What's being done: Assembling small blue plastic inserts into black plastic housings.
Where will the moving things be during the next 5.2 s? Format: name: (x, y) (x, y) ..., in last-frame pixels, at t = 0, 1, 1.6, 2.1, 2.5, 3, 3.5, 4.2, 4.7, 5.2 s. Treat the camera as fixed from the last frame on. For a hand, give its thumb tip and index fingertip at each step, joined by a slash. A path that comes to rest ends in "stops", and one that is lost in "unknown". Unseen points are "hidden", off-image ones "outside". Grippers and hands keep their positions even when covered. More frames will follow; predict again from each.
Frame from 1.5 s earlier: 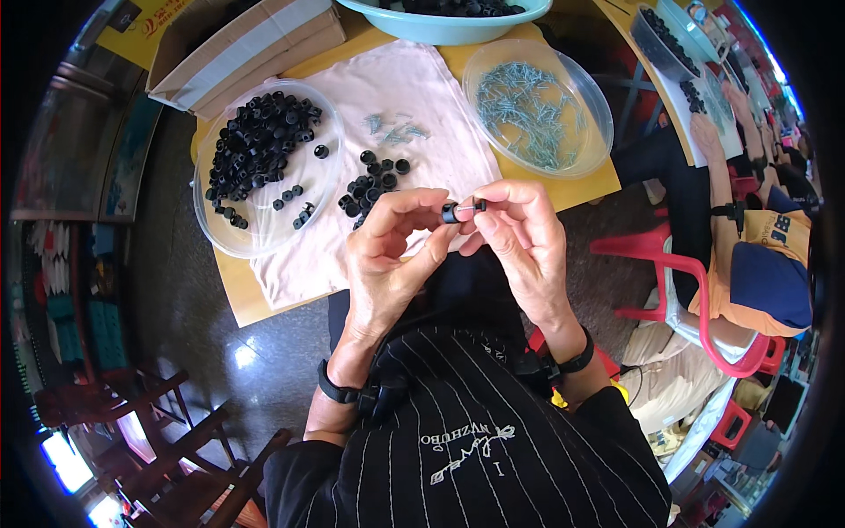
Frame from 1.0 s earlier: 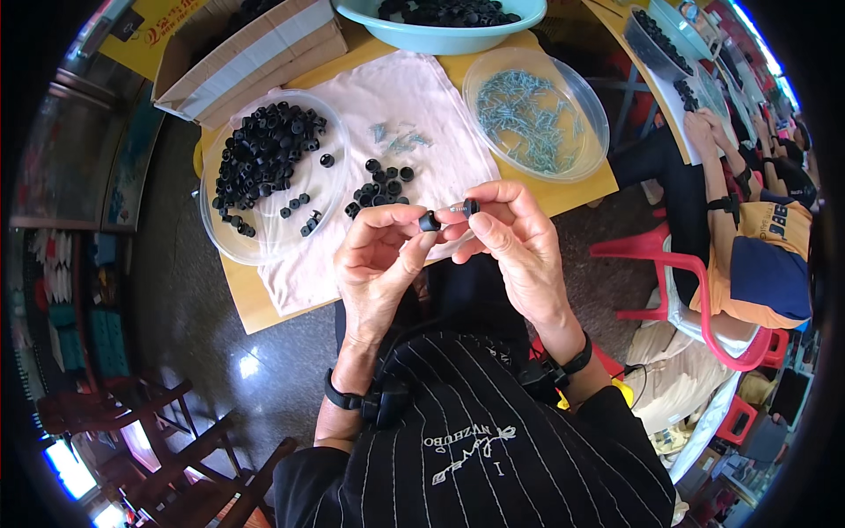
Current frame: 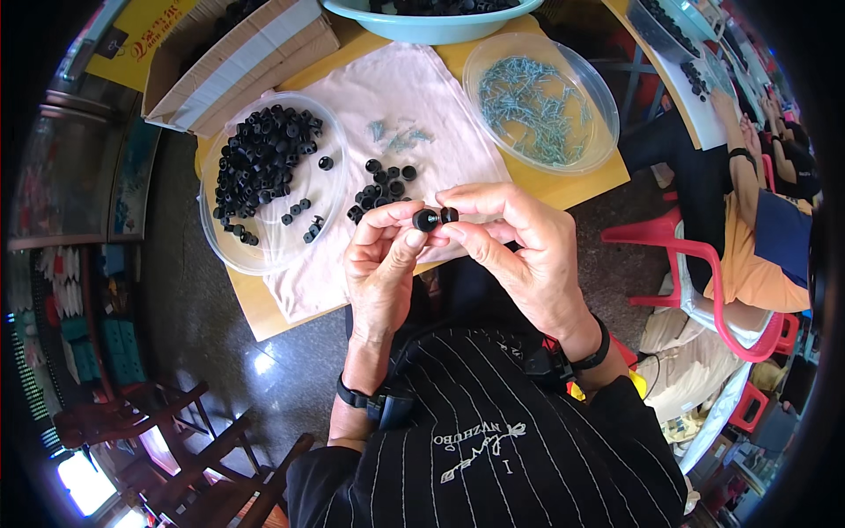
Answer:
black plastic housing: (425, 220) (435, 222) (444, 219) (446, 217) (446, 218) (449, 213) stops
left hand: (413, 237)/(409, 204) (430, 241)/(420, 209) (439, 238)/(431, 208) (438, 235)/(429, 211) (439, 237)/(428, 213) (445, 232)/(439, 214) (436, 227)/(427, 213) (445, 228)/(437, 214) (437, 225)/(430, 208) (444, 232)/(429, 212)
right hand: (456, 231)/(455, 201) (458, 233)/(455, 203) (468, 220)/(463, 205) (466, 232)/(461, 199) (461, 236)/(458, 203) (464, 224)/(462, 199) (461, 213)/(453, 186) (463, 220)/(461, 201) stops

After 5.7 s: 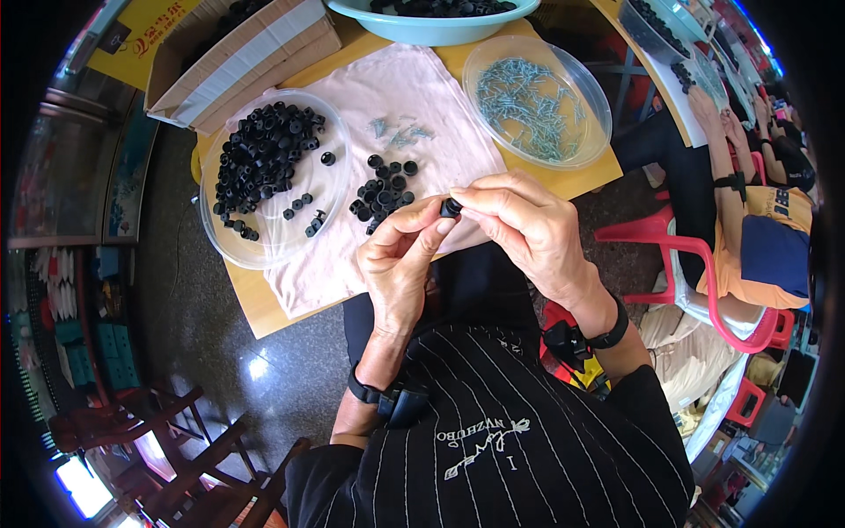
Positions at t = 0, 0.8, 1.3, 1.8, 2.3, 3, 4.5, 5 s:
left hand: (443, 228)/(437, 211) (441, 234)/(431, 209) (444, 237)/(439, 214) (448, 231)/(443, 216) (423, 212)/(438, 200) (358, 205)/(356, 183) (401, 121)/(401, 115) (424, 213)/(419, 199)
right hand: (477, 211)/(463, 191) (477, 227)/(468, 204) (473, 226)/(466, 202) (469, 229)/(469, 205) (466, 210)/(467, 187) outside (449, 195)/(449, 185) (462, 193)/(446, 184)

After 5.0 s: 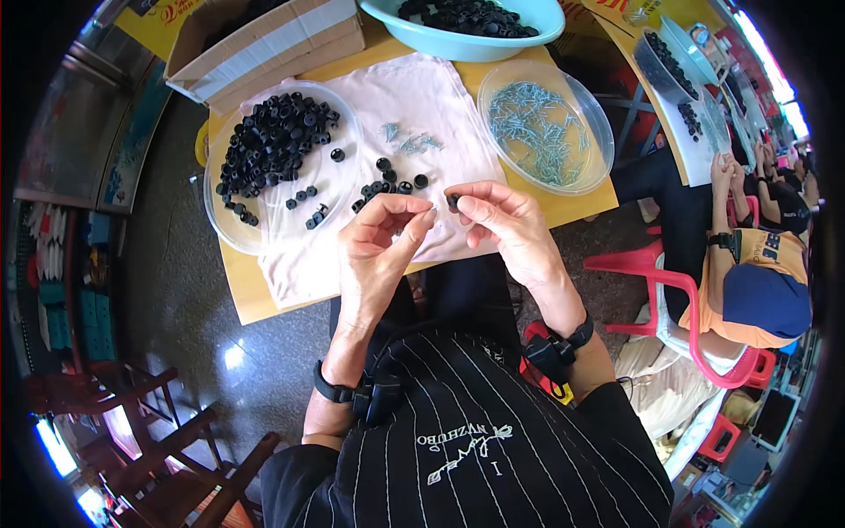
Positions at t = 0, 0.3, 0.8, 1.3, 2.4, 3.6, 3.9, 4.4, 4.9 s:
small dark plastic insert: (453, 203) (452, 206) (454, 221) (474, 204) (480, 216) (454, 217) stops
thin metal spring: (434, 209) (443, 211) (446, 223) (463, 203) (468, 215) (442, 219) hidden hidden hidden
black plastic housing: hidden hidden hidden hidden (455, 226) (431, 221) (439, 224) stops
left hand: (427, 219)/(424, 205) (436, 218)/(434, 208) (438, 228)/(438, 211) (418, 197)/(413, 170) (448, 245)/(442, 218) (421, 238)/(415, 209) (430, 244)/(424, 212) (425, 237)/(422, 208) (429, 234)/(426, 206)
right hand: (466, 205)/(452, 194) (469, 206)/(450, 197) (467, 225)/(453, 217) (484, 208)/(474, 199) (497, 223)/(485, 207) (461, 228)/(463, 210) (456, 231)/(463, 209) (461, 233)/(465, 209) (465, 234)/(473, 210)

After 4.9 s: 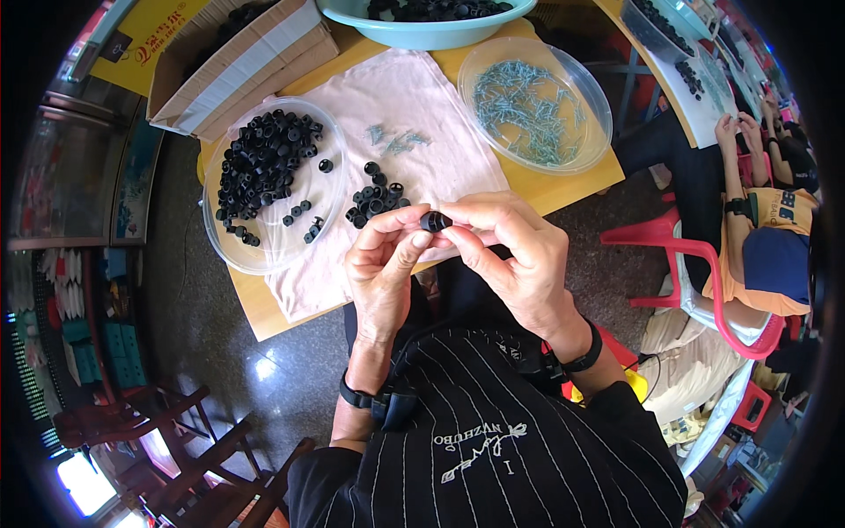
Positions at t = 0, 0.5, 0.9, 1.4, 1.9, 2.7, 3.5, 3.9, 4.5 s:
black plastic housing: (432, 222) (437, 222) (437, 220) (443, 219) (448, 161) hidden hidden hidden hidden
small dark plastic insert: hidden hidden hidden hidden hidden hidden (409, 207) (426, 204) (458, 182)
left hand: (421, 236)/(414, 208) (430, 237)/(426, 213) (428, 234)/(423, 214) (430, 233)/(431, 220) (394, 207)/(408, 189) (341, 221)/(342, 202) (392, 158)/(388, 154) (395, 158)/(389, 155) (417, 194)/(411, 188)
right hand: (455, 232)/(457, 208) (463, 229)/(455, 206) (451, 237)/(448, 203) (457, 231)/(451, 205) (456, 175)/(456, 145) (423, 181)/(422, 169) (416, 218)/(417, 203) (431, 215)/(431, 204) (470, 186)/(455, 179)

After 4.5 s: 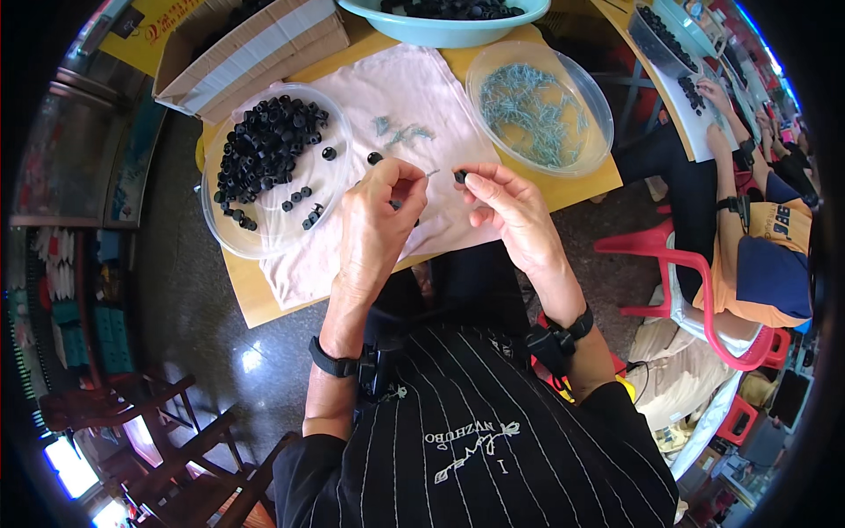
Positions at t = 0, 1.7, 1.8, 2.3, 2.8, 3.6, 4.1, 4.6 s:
small dark plastic insert: (461, 177) (454, 189) (454, 189) (447, 204) (456, 198) (456, 194) (459, 202) (454, 231)
thin metal spring: (432, 173) (444, 196) (444, 196) (439, 200) hidden hidden hidden (441, 236)
left hand: (419, 186)/(414, 180) (436, 202)/(418, 172) (437, 203)/(419, 173) (437, 218)/(429, 188) (410, 233)/(408, 213) (427, 215)/(422, 190) (414, 234)/(410, 213) (423, 254)/(415, 219)
right hand: (473, 181)/(458, 174) (470, 191)/(453, 184) (470, 192)/(453, 185) (461, 209)/(448, 195) (467, 206)/(456, 193) (467, 202)/(455, 189) (464, 214)/(457, 199) (460, 241)/(451, 215)

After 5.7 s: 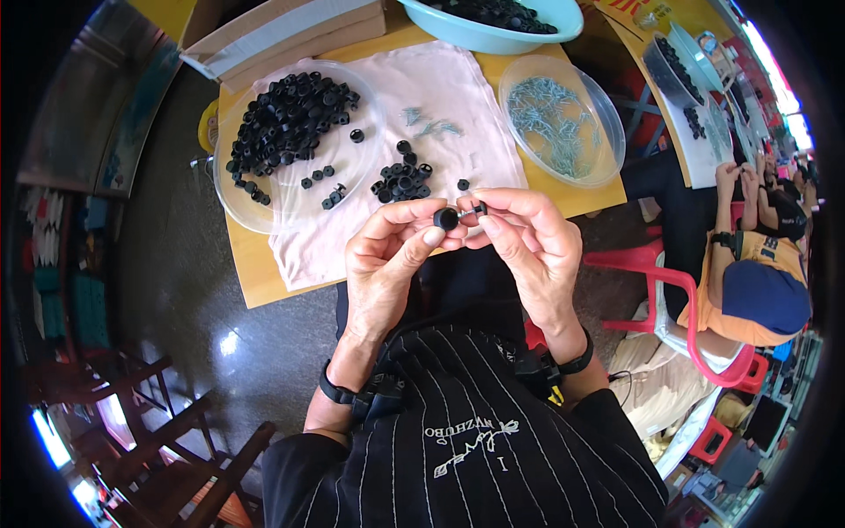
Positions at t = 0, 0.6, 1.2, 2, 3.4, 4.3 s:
small dark plastic insert: (481, 209) (466, 209) (463, 209) hidden hidden hidden
left hand: (436, 234)/(435, 204) (439, 228)/(436, 195) (444, 230)/(445, 202) (447, 231)/(442, 211) (450, 176)/(463, 158) (443, 214)/(440, 203)
right hand: (488, 223)/(480, 192) (475, 224)/(477, 195) (478, 220)/(470, 195) (466, 227)/(470, 194) (502, 162)/(504, 155) (462, 210)/(471, 191)

